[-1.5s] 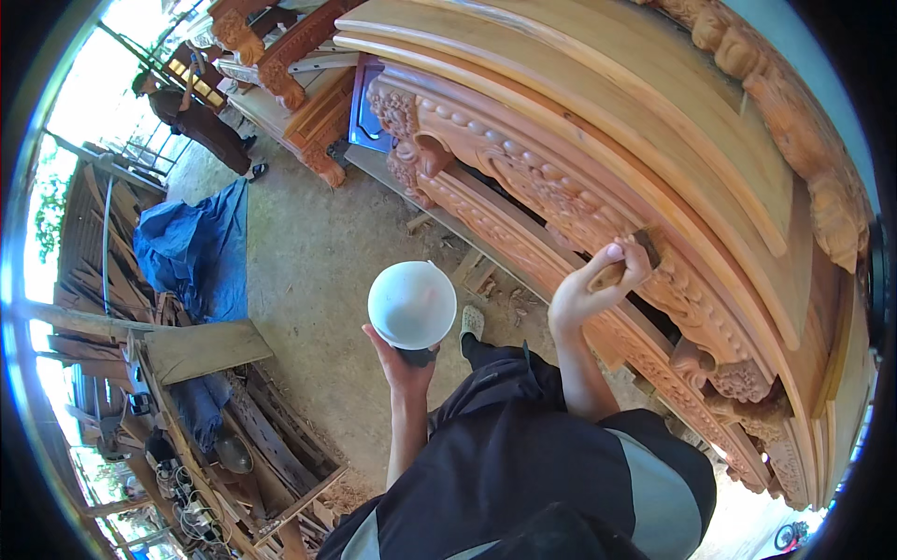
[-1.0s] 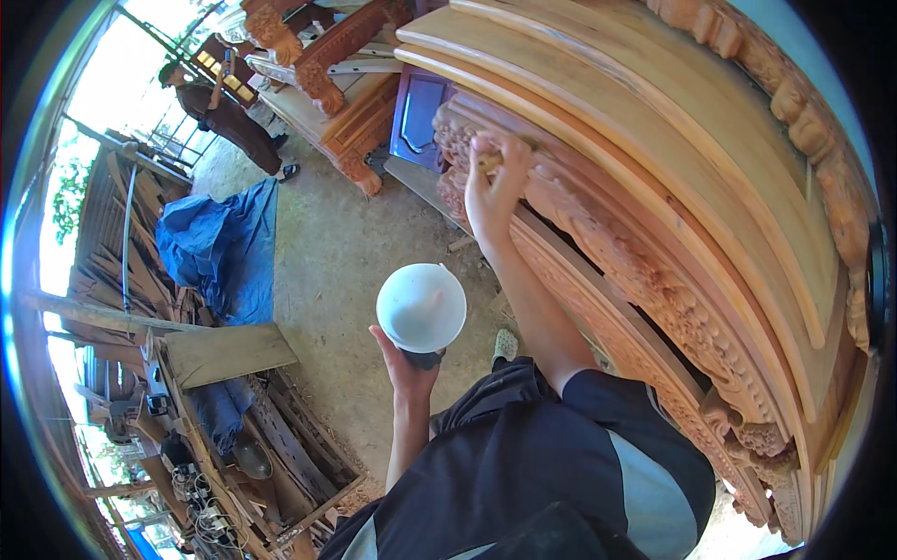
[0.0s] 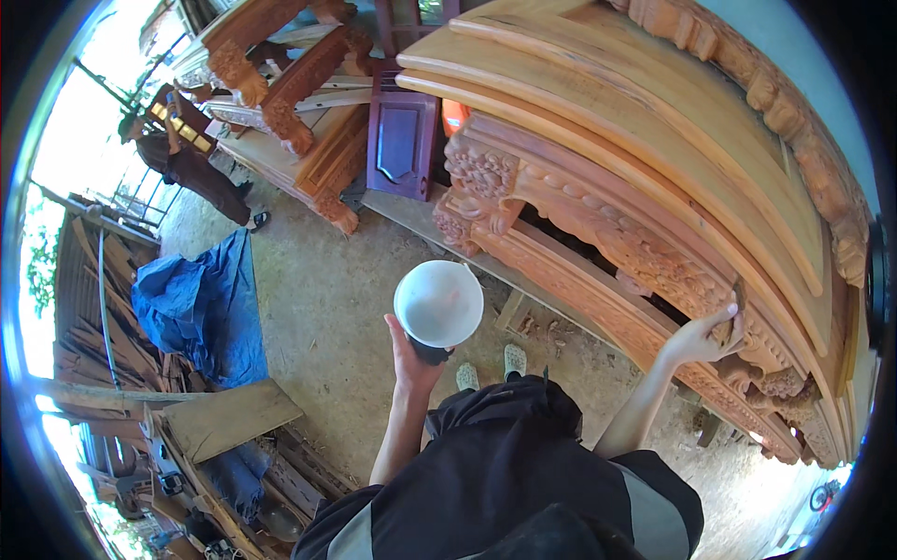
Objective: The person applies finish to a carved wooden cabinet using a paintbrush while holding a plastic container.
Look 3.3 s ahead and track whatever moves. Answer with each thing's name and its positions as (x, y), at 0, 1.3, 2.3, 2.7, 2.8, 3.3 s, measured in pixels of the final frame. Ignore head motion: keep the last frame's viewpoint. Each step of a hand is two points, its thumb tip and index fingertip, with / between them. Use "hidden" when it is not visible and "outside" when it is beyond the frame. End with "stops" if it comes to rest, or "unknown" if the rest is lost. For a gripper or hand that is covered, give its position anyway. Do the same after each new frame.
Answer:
white plastic container with black base: (437, 308) (444, 297) (421, 296) (439, 289) stops
wooden-handled paintbrush: (734, 311) (747, 318) (702, 299) (660, 284) (613, 260) (660, 280)
left hand: (381, 316)/(420, 296) (389, 308)/(429, 289) (375, 297)/(411, 282) (391, 284)/(426, 271) stops
right hand: (728, 302)/(727, 300) (749, 307)/(747, 309) (696, 302)/(701, 302) (655, 283)/(661, 280) (618, 263)/(625, 259) (653, 284)/(659, 285)

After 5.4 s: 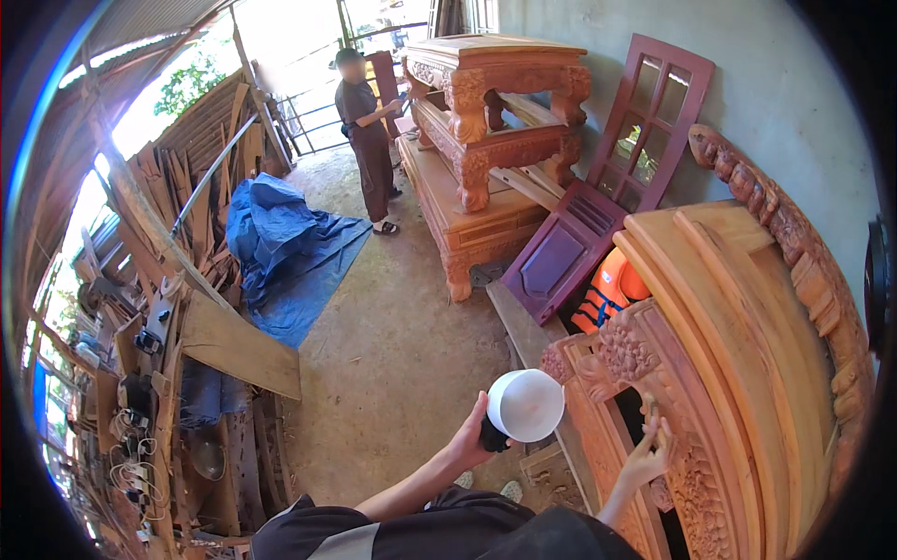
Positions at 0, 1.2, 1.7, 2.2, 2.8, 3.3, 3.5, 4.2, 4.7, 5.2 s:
white plastic container with black base: (523, 407) (529, 412) (509, 412) (510, 406) (512, 402) (525, 409) (528, 408) (516, 411) (508, 410) (466, 399)
wooden-handled paintbrush: (652, 419) (620, 410) (644, 409) (623, 401) (629, 400) (661, 402) (651, 402) (639, 401) (663, 381) (678, 375)
left hand: (478, 392)/(513, 396) (482, 394)/(520, 399) (462, 391)/(500, 396) (469, 386)/(507, 390) (469, 381)/(508, 385) (477, 389)/(516, 396) (482, 390)/(519, 395) (472, 391)/(514, 398) (461, 393)/(500, 397) (426, 386)/(466, 389)
right hand: (655, 426)/(663, 421) (632, 402)/(629, 406) (636, 413)/(636, 411) (622, 407)/(625, 407) (629, 401)/(630, 405) (649, 405)/(648, 407) (653, 407)/(651, 407) (645, 403)/(645, 406) (664, 376)/(657, 389) (684, 365)/(677, 377)

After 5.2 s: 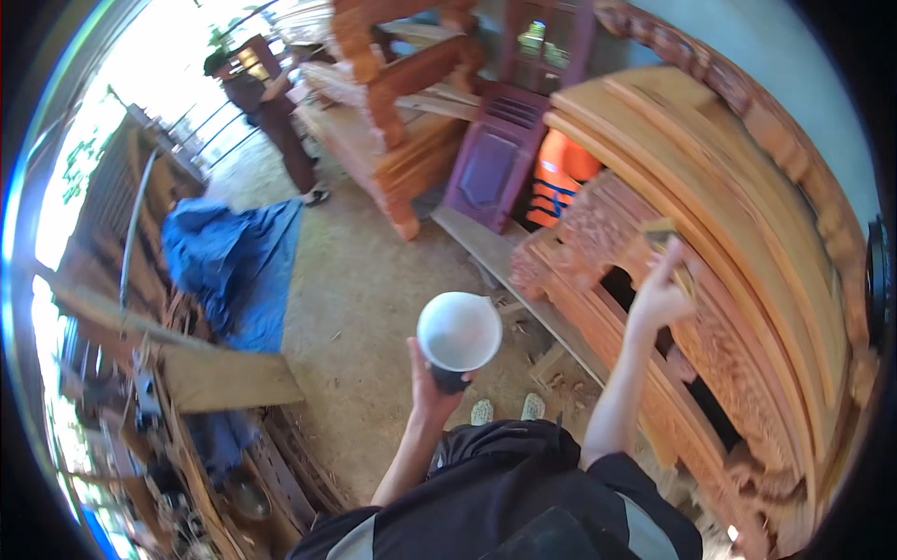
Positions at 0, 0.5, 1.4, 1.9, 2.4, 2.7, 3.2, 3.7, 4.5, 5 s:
white plastic container with black base: (458, 336) (435, 340) (427, 333) (432, 301) (440, 263) (450, 256) (462, 262) (442, 273) (445, 309) (454, 322)
wooden-handled paintbrush: (669, 252) (677, 254) (644, 223) (588, 259) (584, 269) (577, 253) (605, 259) (600, 262) (578, 248) (589, 252)
left hand: (413, 337)/(455, 325) (389, 338)/(430, 326) (378, 330)/(420, 318) (386, 291)/(426, 283) (389, 258)/(429, 255) (404, 247)/(443, 247) (415, 254)/(452, 253) (400, 262)/(440, 260) (397, 297)/(440, 291) (403, 314)/(443, 308)
right hand: (672, 240)/(668, 253) (675, 236)/(671, 247) (641, 209)/(644, 221) (587, 261)/(591, 267) (584, 271)/(588, 272) (582, 269)/(588, 267) (598, 267)/(602, 266) (592, 270)/(598, 269) (572, 255)/(580, 255) (587, 244)/(592, 242)

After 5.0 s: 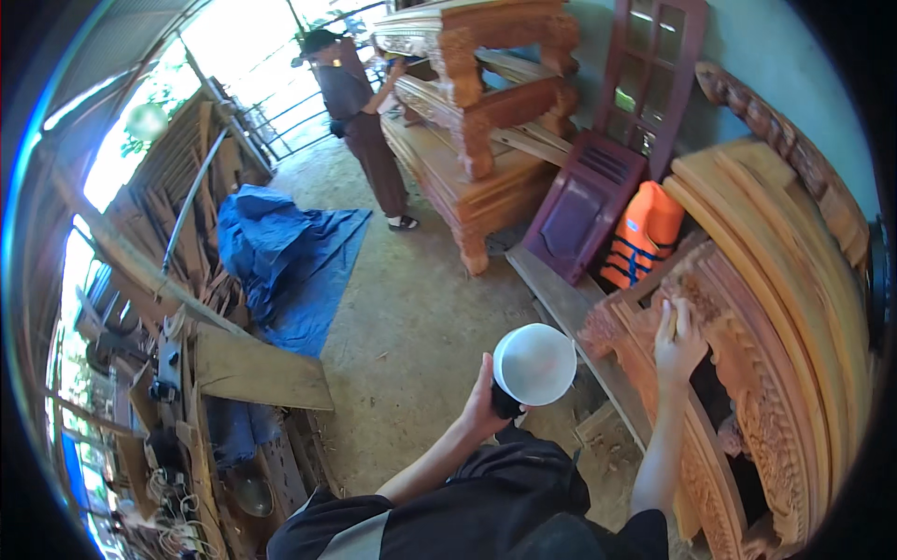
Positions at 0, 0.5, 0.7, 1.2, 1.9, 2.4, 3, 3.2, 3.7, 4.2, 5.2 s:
white plastic container with black base: (531, 368) (527, 376) (522, 376) (533, 380) (530, 375) (534, 383) (576, 432) (625, 451) (657, 487) (642, 510) (647, 526)
wooden-handled paintbrush: (671, 311) (691, 331) (682, 336) (684, 336) (703, 333) (732, 344) (768, 429) (779, 472) (764, 439) (773, 486) (776, 552)
left hand: (479, 353)/(522, 353) (470, 363)/(516, 359) (470, 362)/(518, 359) (486, 364)/(533, 362) (478, 359)/(526, 357) (477, 372)/(525, 366) (528, 419)/(573, 417) (583, 435)/(617, 437) (639, 485)/(658, 472) (623, 515)/(640, 496) (636, 528)/(647, 510)
right hand: (671, 303)/(675, 300) (691, 325)/(692, 333) (680, 329)/(687, 333) (682, 328)/(686, 333) (707, 328)/(705, 336) (726, 343)/(726, 346) (773, 436)/(768, 437) (775, 465)/(774, 462) (763, 443)/(764, 443) (776, 489)/(776, 490) (775, 554)/(773, 557)

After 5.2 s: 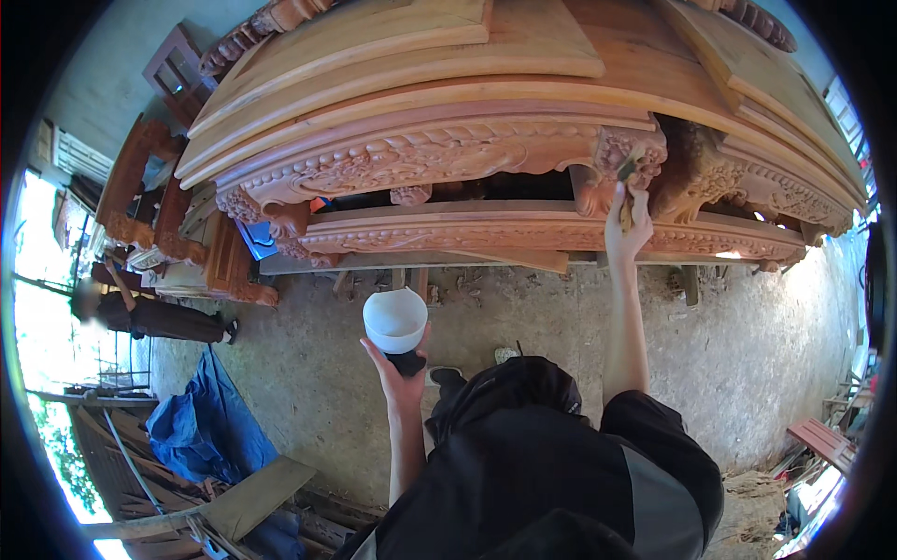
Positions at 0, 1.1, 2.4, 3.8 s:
white plastic container with black base: (397, 326) (422, 321) (433, 315) (427, 320)
wooden-handled paintbrush: (626, 183) (621, 192) (657, 194) (644, 197)
left hand: (361, 340)/(387, 317) (384, 329)/(414, 311) (395, 325)/(428, 314) (391, 332)/(425, 321)
right hand: (627, 186)/(634, 189) (618, 192)/(624, 195) (652, 193)/(655, 191) (643, 193)/(648, 189)

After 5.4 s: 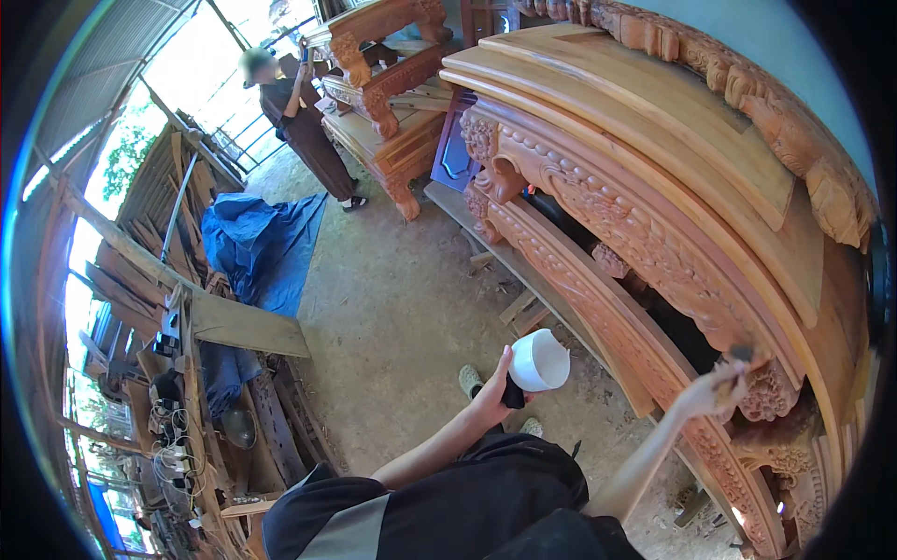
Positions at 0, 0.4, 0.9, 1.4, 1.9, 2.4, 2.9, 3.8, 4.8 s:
white plastic container with black base: (537, 364) (509, 351) (503, 338) (498, 327) (499, 339) (496, 302) (473, 253) (460, 242) (461, 247)
wooden-handled paintbrush: (736, 370) (643, 249) (693, 306) (663, 272) (660, 285) (646, 262) (597, 227) (590, 195) (614, 209)
left hand: (505, 347)/(532, 360) (476, 339)/(506, 347) (469, 326)/(499, 337) (463, 314)/(496, 326) (465, 328)/(495, 338) (462, 287)/(493, 297) (445, 236)/(474, 250) (433, 226)/(461, 239) (434, 228)/(463, 241)
right hand: (743, 374)/(742, 375) (642, 252)/(647, 251) (693, 306)/(692, 311) (655, 274)/(659, 275) (653, 281)/(659, 284) (636, 266)/(649, 266) (584, 228)/(595, 232) (576, 190)/(584, 196) (600, 202)/(609, 211)

